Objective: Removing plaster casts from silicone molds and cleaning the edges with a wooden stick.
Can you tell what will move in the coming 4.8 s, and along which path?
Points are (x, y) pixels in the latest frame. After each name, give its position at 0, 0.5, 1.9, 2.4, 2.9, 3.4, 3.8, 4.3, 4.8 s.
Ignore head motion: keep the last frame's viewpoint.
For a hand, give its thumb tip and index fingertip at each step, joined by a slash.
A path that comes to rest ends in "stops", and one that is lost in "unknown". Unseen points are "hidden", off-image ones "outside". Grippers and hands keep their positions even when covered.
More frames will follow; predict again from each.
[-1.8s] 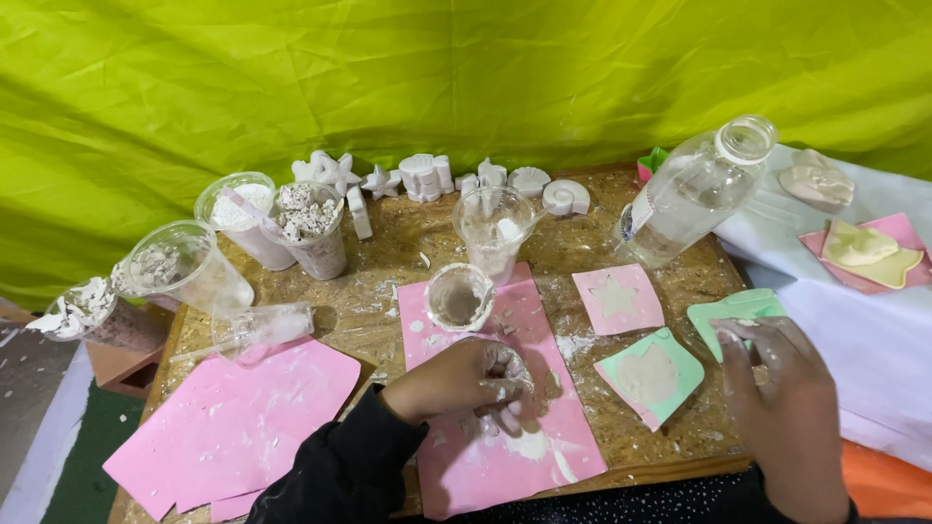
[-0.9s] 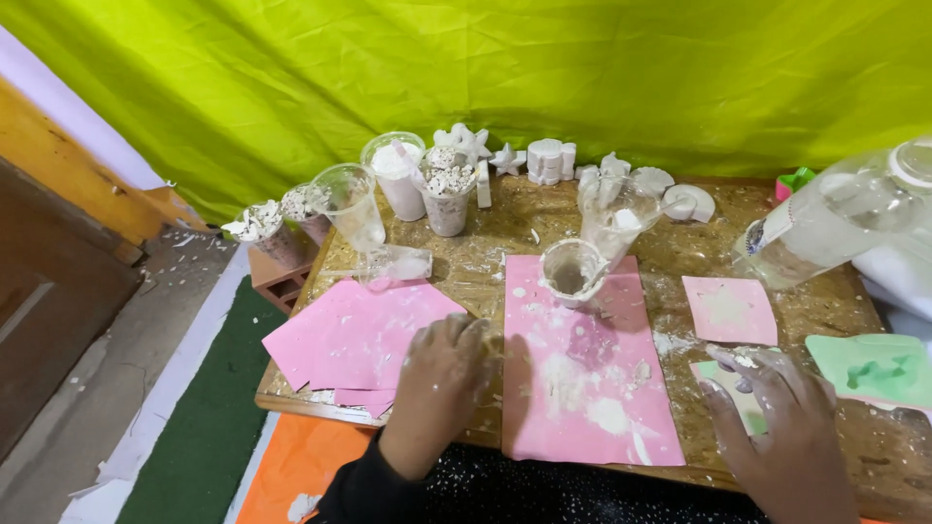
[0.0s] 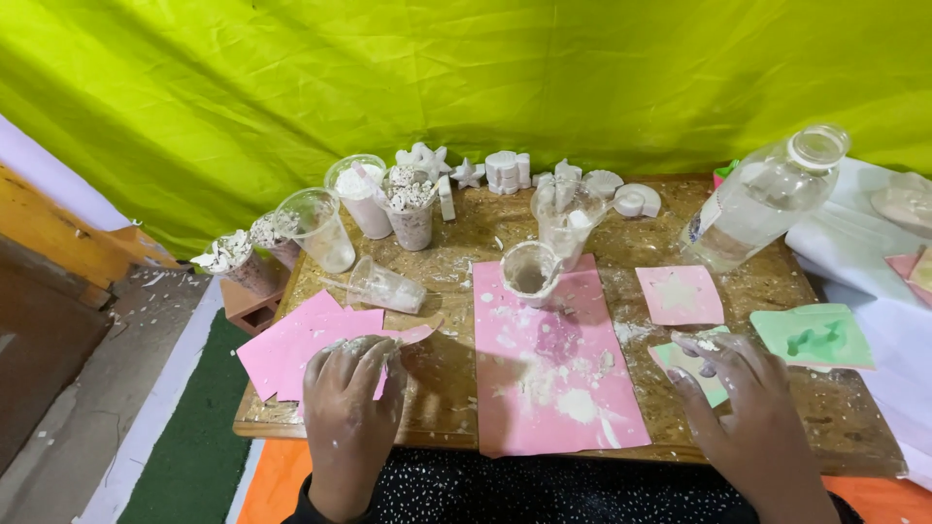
pink paper sheet: (390, 342) (622, 383) (743, 358) (721, 408) (783, 353) (666, 448) (735, 419) (743, 368) (686, 399)
left hand: (392, 357)/(394, 345) (548, 382)/(550, 366) (478, 214)/(482, 229) (483, 219)/(485, 230) (487, 220)/(490, 233) (490, 221)/(496, 228) stops
right hand: (682, 387)/(689, 344) (678, 398)/(673, 391) (771, 407)/(775, 385) (770, 413)/(765, 393) (803, 390)/(814, 375) (712, 453)/(692, 425) (783, 428)/(773, 403) (771, 419)/(768, 392) (744, 427)/(749, 420)

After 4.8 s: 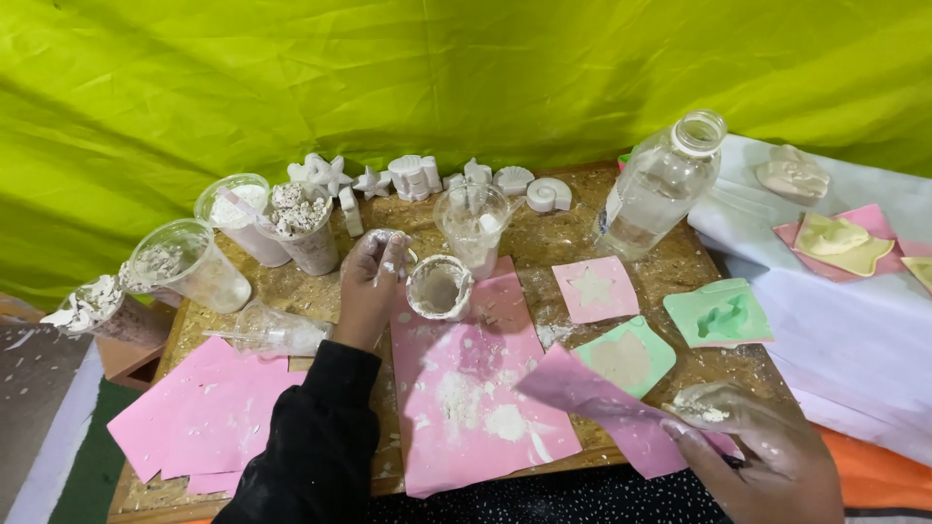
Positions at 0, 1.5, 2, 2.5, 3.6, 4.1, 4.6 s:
pink paper sheet: (612, 408) (658, 372) (597, 396) (600, 399) (659, 345) (641, 335) (644, 339)
left hand: (398, 239)/(409, 250) (401, 238)/(407, 251) (401, 239)/(409, 245) (384, 237)/(392, 238) (388, 236)/(402, 245) (411, 246)/(410, 260) (412, 247)/(407, 259)
right hand: (670, 429)/(674, 420) (714, 381)/(717, 375) (660, 425)/(652, 406) (654, 409)/(649, 403) (713, 372)/(721, 365) (690, 376)/(709, 363) (704, 358)/(718, 350)

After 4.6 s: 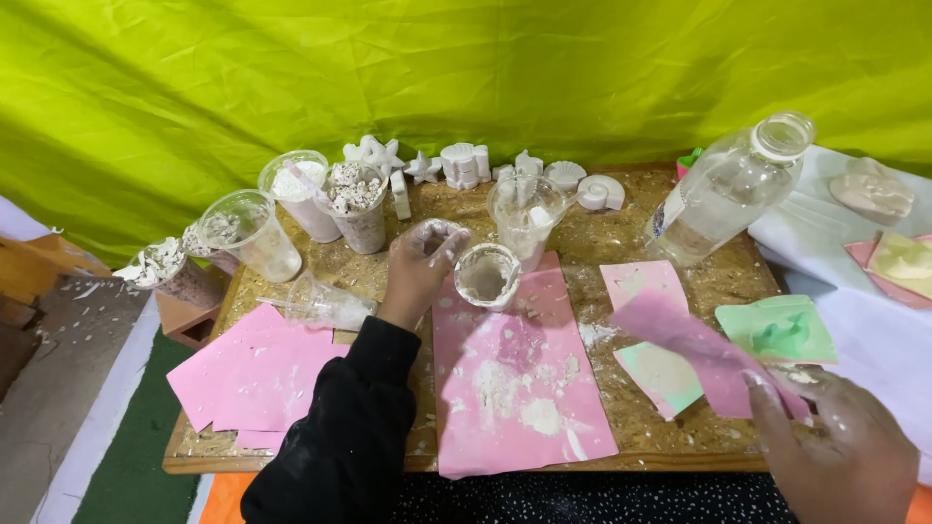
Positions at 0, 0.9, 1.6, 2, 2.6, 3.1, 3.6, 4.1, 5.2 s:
pink paper sheet: (699, 351) (664, 378) (640, 439) (695, 398) (622, 443) (731, 341) (689, 455) (736, 336) (655, 414)
right hand: (765, 376)/(781, 369) (723, 421)/(715, 409) (691, 452)/(726, 434) (745, 417)/(753, 396) (682, 458)/(692, 431) (794, 377)/(796, 388) (761, 472)/(751, 448) (778, 384)/(797, 411) (715, 453)/(718, 428)

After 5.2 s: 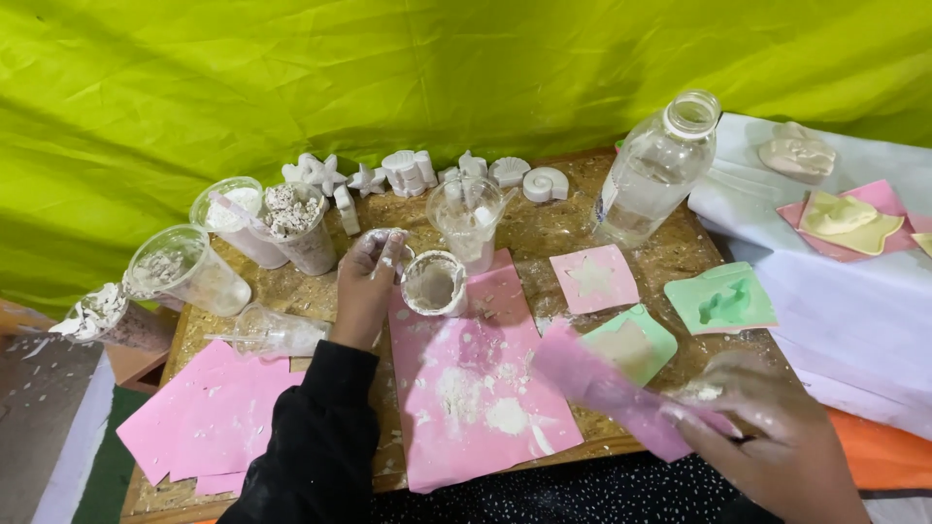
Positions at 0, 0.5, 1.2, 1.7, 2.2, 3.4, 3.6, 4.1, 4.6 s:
pink paper sheet: (612, 393) (614, 371) (653, 342) (581, 426) (670, 321) (631, 284) (594, 270) (575, 264) (587, 258)
right hand: (670, 423)/(670, 399) (654, 372)/(672, 383) (712, 365)/(729, 388) (631, 443)/(626, 432) (723, 351)/(744, 346) (660, 317)/(678, 337) (606, 299)/(623, 286) (572, 327)/(581, 274) (616, 286)/(601, 271)

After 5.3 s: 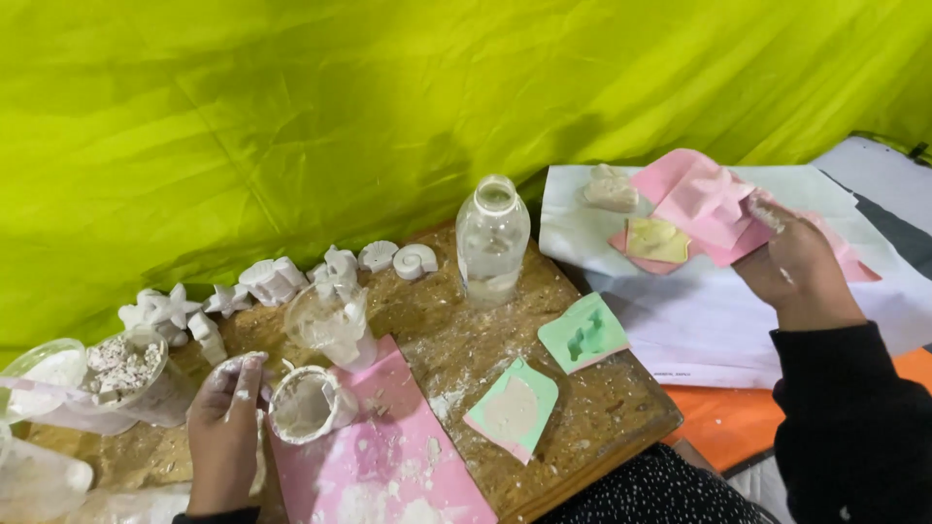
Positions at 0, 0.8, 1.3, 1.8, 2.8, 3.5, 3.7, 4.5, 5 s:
pink paper sheet: outside outside outside outside outside outside outside (448, 477) (547, 370)
left hand: (253, 363)/(270, 375) (259, 359)/(274, 369) (247, 370)/(262, 373) (234, 378)/(245, 363) (128, 503)/(118, 480) outside outside (425, 512)/(406, 505) (291, 507)/(287, 506)
right hand: (749, 195)/(725, 176) (750, 210)/(739, 173) (600, 330)/(611, 316) (533, 360)/(529, 341) (558, 363)/(540, 363) (526, 368)/(531, 363) (527, 372)/(527, 365) (518, 449)/(510, 416) (584, 383)/(629, 423)

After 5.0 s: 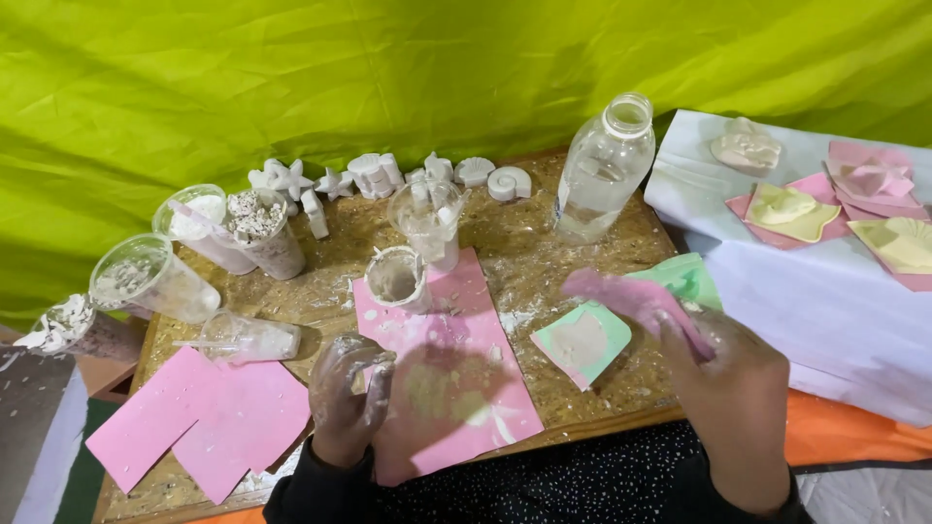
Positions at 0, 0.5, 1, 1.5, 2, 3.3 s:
pink paper sheet: (635, 306) (577, 359) (620, 316) (576, 348) (566, 326) (587, 309)
left hand: (380, 360)/(378, 358) (394, 369)/(399, 366) (406, 364)/(403, 369) (391, 353)/(389, 357) (389, 353)/(387, 359) (397, 355)/(397, 363)
right hand: (673, 324)/(712, 370) (597, 387)/(605, 381) (654, 330)/(674, 363) (616, 369)/(619, 341) (602, 369)/(582, 346) (613, 342)/(610, 312)

